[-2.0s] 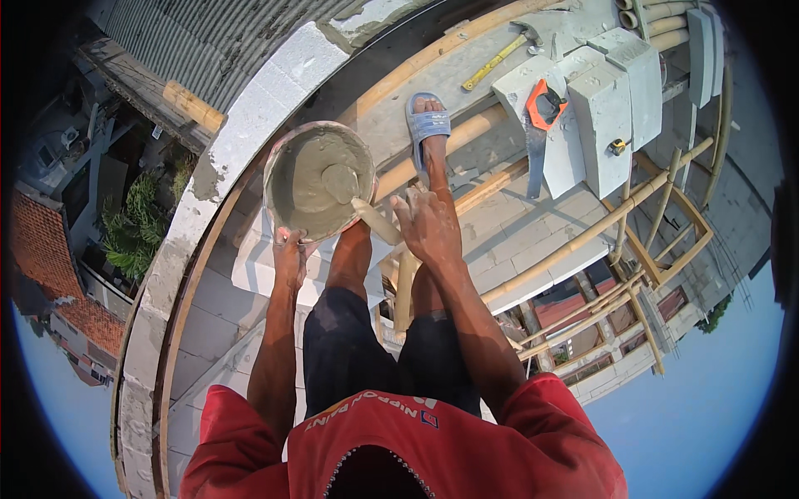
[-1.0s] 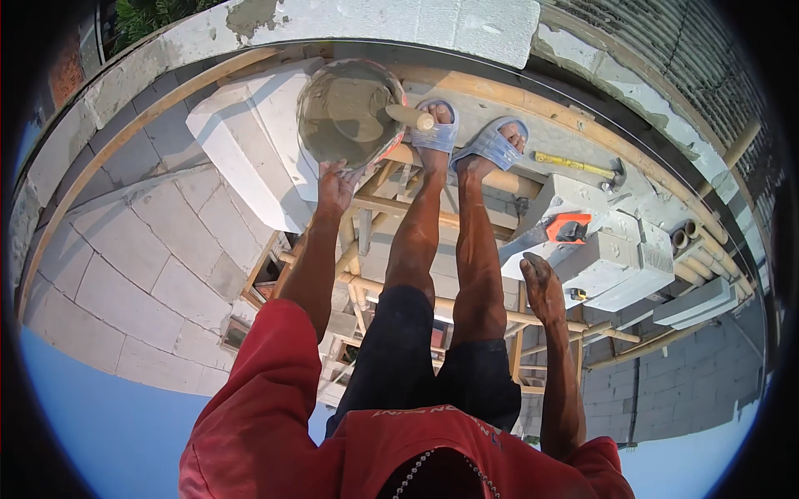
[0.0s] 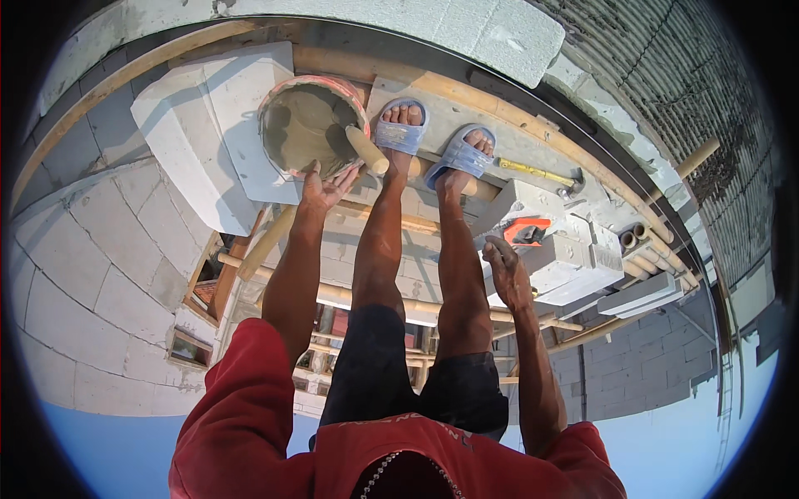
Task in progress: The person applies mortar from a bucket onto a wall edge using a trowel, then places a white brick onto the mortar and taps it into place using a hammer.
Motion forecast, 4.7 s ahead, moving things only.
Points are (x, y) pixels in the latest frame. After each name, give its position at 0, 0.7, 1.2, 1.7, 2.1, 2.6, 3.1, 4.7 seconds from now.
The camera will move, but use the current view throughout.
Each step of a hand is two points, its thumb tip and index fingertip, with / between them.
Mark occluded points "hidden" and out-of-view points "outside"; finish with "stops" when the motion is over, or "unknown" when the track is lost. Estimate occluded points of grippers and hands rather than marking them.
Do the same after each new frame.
orange mortar bucket: (313, 127) (306, 127) (306, 127) (306, 127) (306, 127) (309, 131) (379, 164) (385, 159)
left hand: (319, 163)/(343, 164) (293, 173)/(308, 196) (307, 248)/(307, 252) (345, 287)/(349, 282) (279, 174)/(278, 184) (272, 166)/(290, 159) (350, 213)/(344, 195) (287, 233)/(304, 234)
right hand: (491, 245)/(491, 242) (465, 255)/(461, 248) (483, 271)/(478, 270) (514, 245)/(513, 243) (424, 147)/(424, 168) (488, 209)/(489, 210) (499, 226)/(492, 217) (272, 79)/(285, 51)

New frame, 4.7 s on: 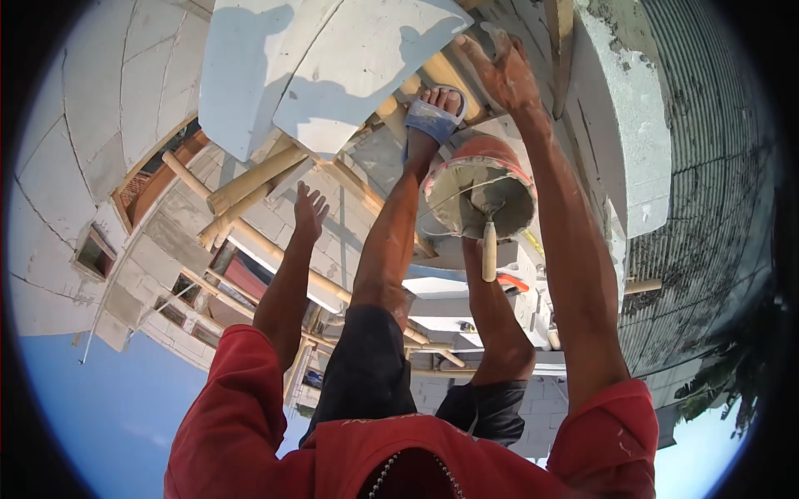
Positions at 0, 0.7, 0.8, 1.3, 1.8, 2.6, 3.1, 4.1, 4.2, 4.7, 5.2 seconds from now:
white concrete brick: (360, 69) (385, 86) (376, 89) (388, 82) (420, 65) (480, 83) (417, 146) (658, 401) (653, 392) (634, 324) (633, 318)
left hand: (299, 181)/(306, 187) (289, 144)/(314, 146) (279, 139)/(301, 147) (277, 139)/(280, 144) (405, 112)/(379, 47) (341, 138)/(327, 85) (248, 208)/(245, 131) (649, 346)/(696, 348) (645, 336)/(690, 337) (628, 300)/(672, 288) (625, 298)/(666, 279)
right hand: (463, 48)/(481, 32) (464, 13)/(480, 16) (459, 17)/(476, 26) (456, 86)/(493, 63) (428, 118)/(459, 105) (411, 68)/(391, 49) (393, 123)/(385, 93) (610, 368)/(644, 373) (596, 355)/(629, 356) (548, 233)/(573, 225) (544, 233)/(561, 223)

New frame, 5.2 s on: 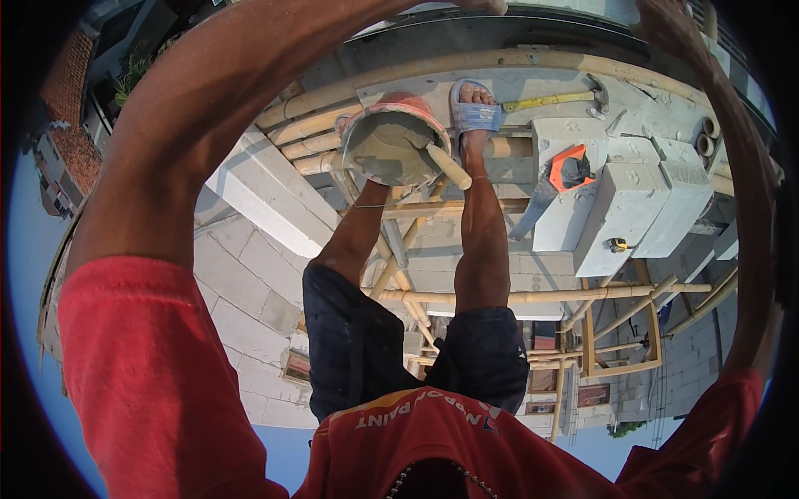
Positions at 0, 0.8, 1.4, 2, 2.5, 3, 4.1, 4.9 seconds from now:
white concrete brick: (568, 7) outside outside outside outside outside outside outside
yellow-handled claw hammer: (554, 100) (554, 100) (550, 92) (606, 121) (688, 129) (687, 126) (463, 97) (554, 98)
left hand: (510, 22)/outside (517, 31)/outside (467, 10)/outside outside outside outside outside outside
right hand: (422, 113)/(437, 84) (567, 35)/(580, 13) (513, 98)/(533, 108) (576, 114)/(570, 121) (694, 100)/(683, 95) (683, 87)/(673, 83) (449, 89)/(439, 95) (500, 135)/(506, 126)

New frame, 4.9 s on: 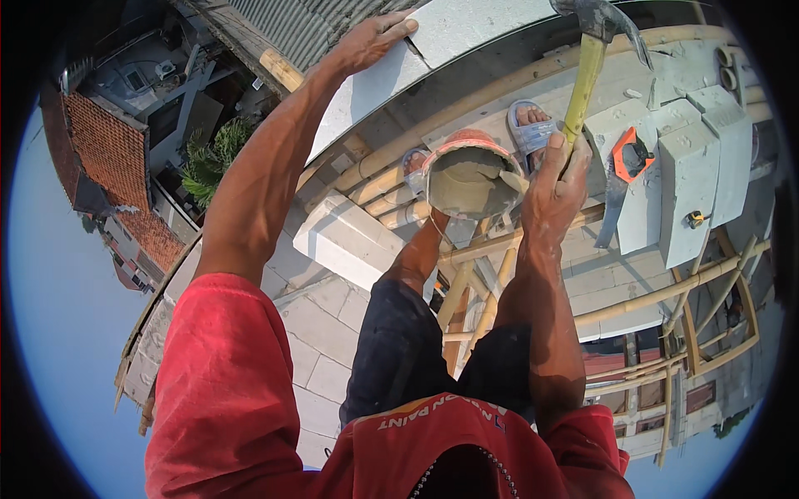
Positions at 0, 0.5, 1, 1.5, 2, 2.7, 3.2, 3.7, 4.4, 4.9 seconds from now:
yellow-handled claw hammer: (583, 87) (467, 66) (615, 101) hidden (663, 3) (640, 66) (699, 63) (617, 19) (541, 97) (712, 123)
left hand: (423, 27)/(416, 18) (416, 25)/(411, 15) (498, 1)/outside (528, 9)/outside (533, 14)/outside (535, 5)/outside (544, 8)/outside (409, 33)/(403, 27) (417, 27)/(407, 17) (487, 3)/outside
right hand: (558, 139)/(561, 131) (486, 118)/(501, 101) (569, 143)/(548, 145) (660, 77)/(661, 72) (617, 49)/(619, 53) (596, 62)/(574, 54) (641, 93)/(632, 102) (601, 67)/(601, 82) (532, 100)/(535, 104) (709, 126)/(697, 123)

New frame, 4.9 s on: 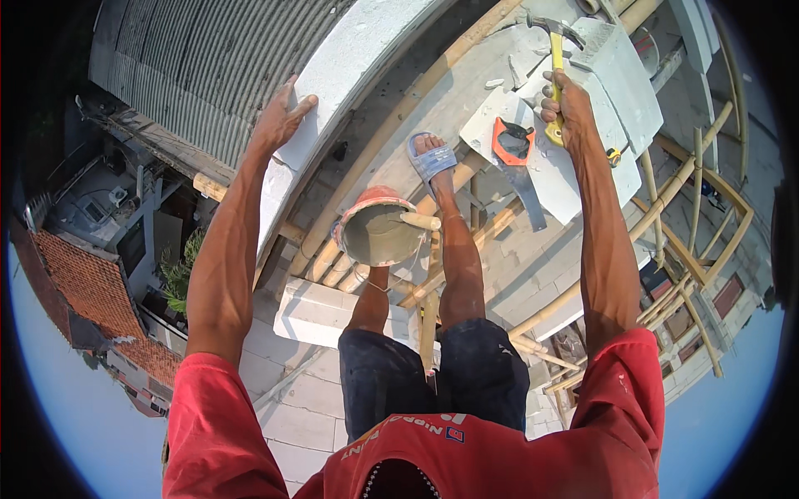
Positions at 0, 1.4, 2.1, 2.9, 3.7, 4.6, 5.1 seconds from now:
wooden-handled trowel: (404, 218) (404, 218) (404, 218) (424, 215) (425, 226) (318, 204) (333, 167)
yellow-handled claw hammer: (557, 69) hidden (446, 149) stops
right hand: (560, 72)/(548, 77) (480, 116)/(488, 116) (422, 185)/(438, 183) (480, 197)/(453, 187) (448, 226)/(465, 222) (315, 204)/(308, 216) (331, 168)/(324, 177)

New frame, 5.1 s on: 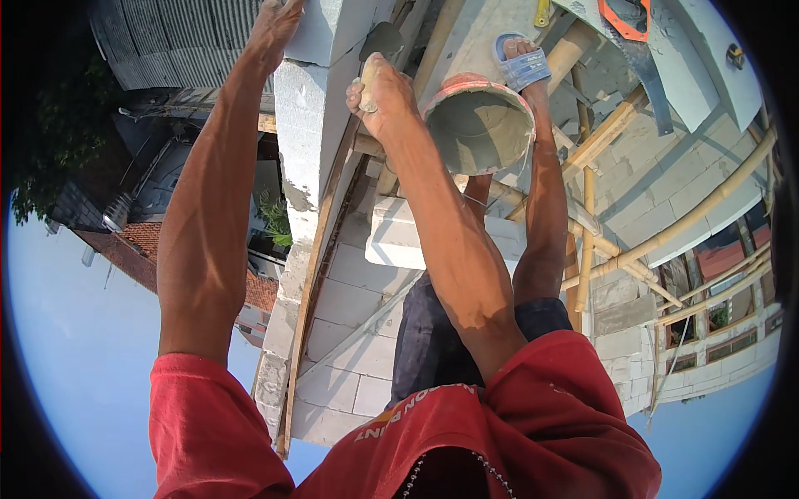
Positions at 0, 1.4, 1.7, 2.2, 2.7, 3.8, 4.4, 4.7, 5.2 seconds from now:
wooden-handled trowel: (375, 57) outside outside outside (317, 33) outside outside outside (322, 31)
right hand: (374, 60)/(367, 73) outside unknown

